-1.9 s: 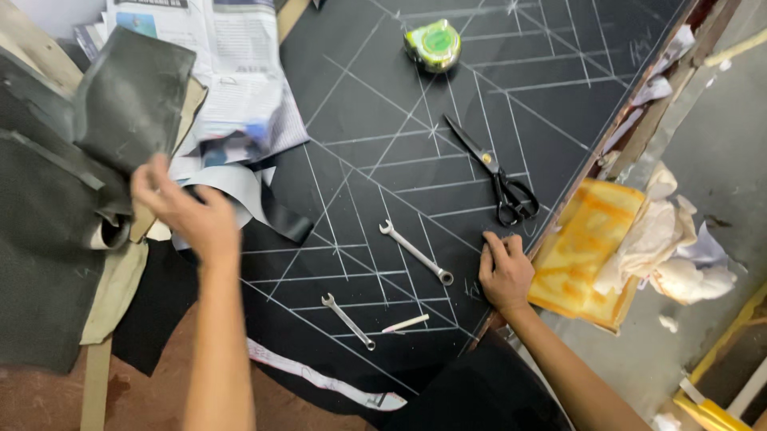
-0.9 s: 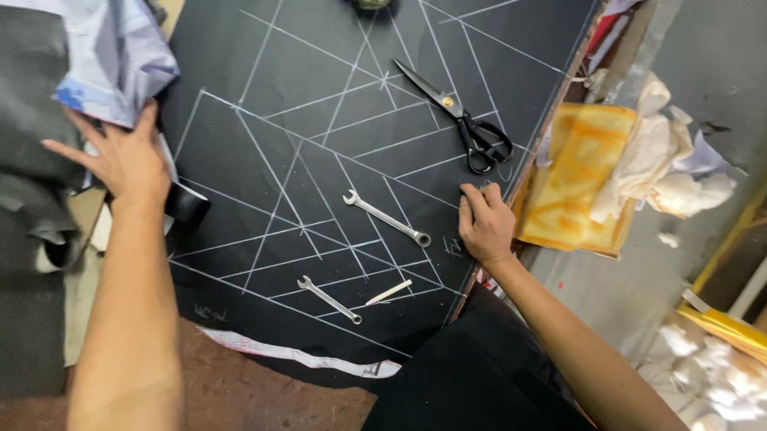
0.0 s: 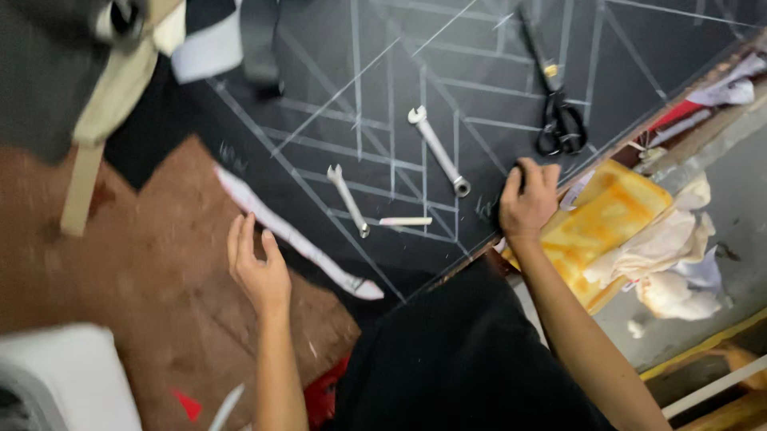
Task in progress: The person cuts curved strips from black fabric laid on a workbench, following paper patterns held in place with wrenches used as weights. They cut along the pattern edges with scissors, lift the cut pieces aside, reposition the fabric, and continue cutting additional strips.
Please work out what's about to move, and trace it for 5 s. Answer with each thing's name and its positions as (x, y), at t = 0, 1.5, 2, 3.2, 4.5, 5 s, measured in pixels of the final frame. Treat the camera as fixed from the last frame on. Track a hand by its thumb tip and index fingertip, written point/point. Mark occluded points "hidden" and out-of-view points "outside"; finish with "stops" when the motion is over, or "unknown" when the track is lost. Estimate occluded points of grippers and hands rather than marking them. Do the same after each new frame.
curved white paper pattern strip: (294, 237) (294, 237) (294, 237) (309, 223) (308, 227) (310, 231)
long black fabric strip with pale backing: (210, 50) (210, 50) outside hidden hidden hidden
left hand: (267, 235)/(252, 216) (258, 257)/(232, 245) (283, 250)/(246, 231) (334, 243)/(298, 199) (331, 252)/(317, 222) (338, 254)/(319, 219)
right hand: (516, 168)/(521, 158) (226, 145)/(229, 105) outside (387, 291)/(384, 267) (370, 295)/(367, 276) (377, 293)/(375, 277)

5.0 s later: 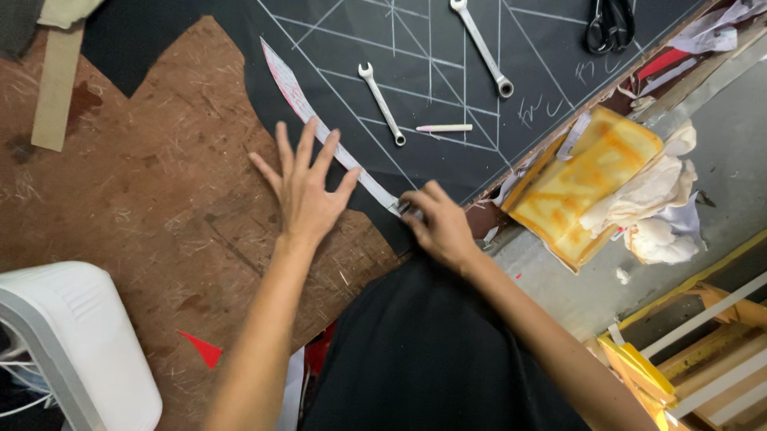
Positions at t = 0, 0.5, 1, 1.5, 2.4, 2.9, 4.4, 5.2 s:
curved white paper pattern strip: (333, 146) (336, 149) (330, 141) (323, 142) (317, 132) (318, 138) (314, 133) (334, 148)
left hand: (364, 174)/(341, 134) (370, 195)/(355, 153) (349, 169)/(322, 126) (360, 180)/(343, 140) (341, 162)/(303, 104) (363, 199)/(356, 163) (334, 161)/(286, 81) (341, 145)/(328, 134)
right hand: (408, 215)/(406, 198) (421, 216)/(417, 197) (403, 225)/(398, 207) (385, 225)/(379, 202) (393, 215)/(384, 191) (413, 221)/(409, 196) (426, 244)/(414, 224) (458, 188)/(456, 175)

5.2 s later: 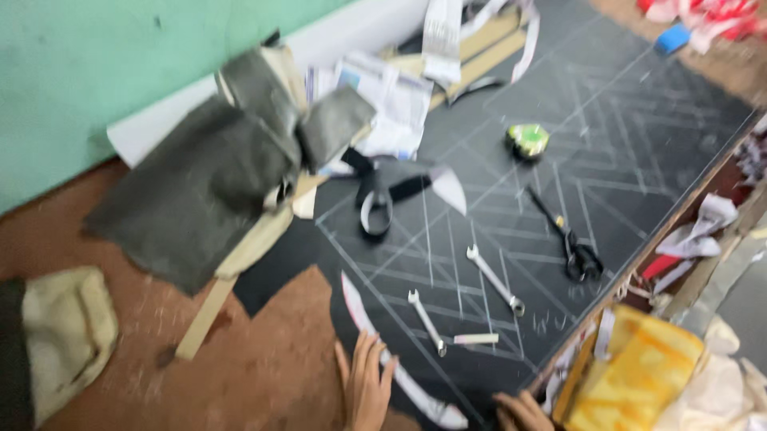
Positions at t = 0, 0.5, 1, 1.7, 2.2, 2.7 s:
curved white paper pattern strip: (389, 363) (379, 350) (323, 259) (344, 240) stops
long black fabric strip with pale backing: (410, 188) (410, 188) (410, 188) (407, 177) (463, 328) (481, 414)
left hand: (392, 358)/(383, 349) (398, 363)/(383, 353) (284, 252)/(275, 244) (397, 183)/(385, 164) (468, 357)/(459, 285) outside/(428, 398)
right hand: (495, 399)/(491, 386) (491, 387)/(489, 373) (492, 388)/(490, 378) (488, 393)/(488, 383) (516, 319)/(476, 319) (569, 404)/(562, 376)

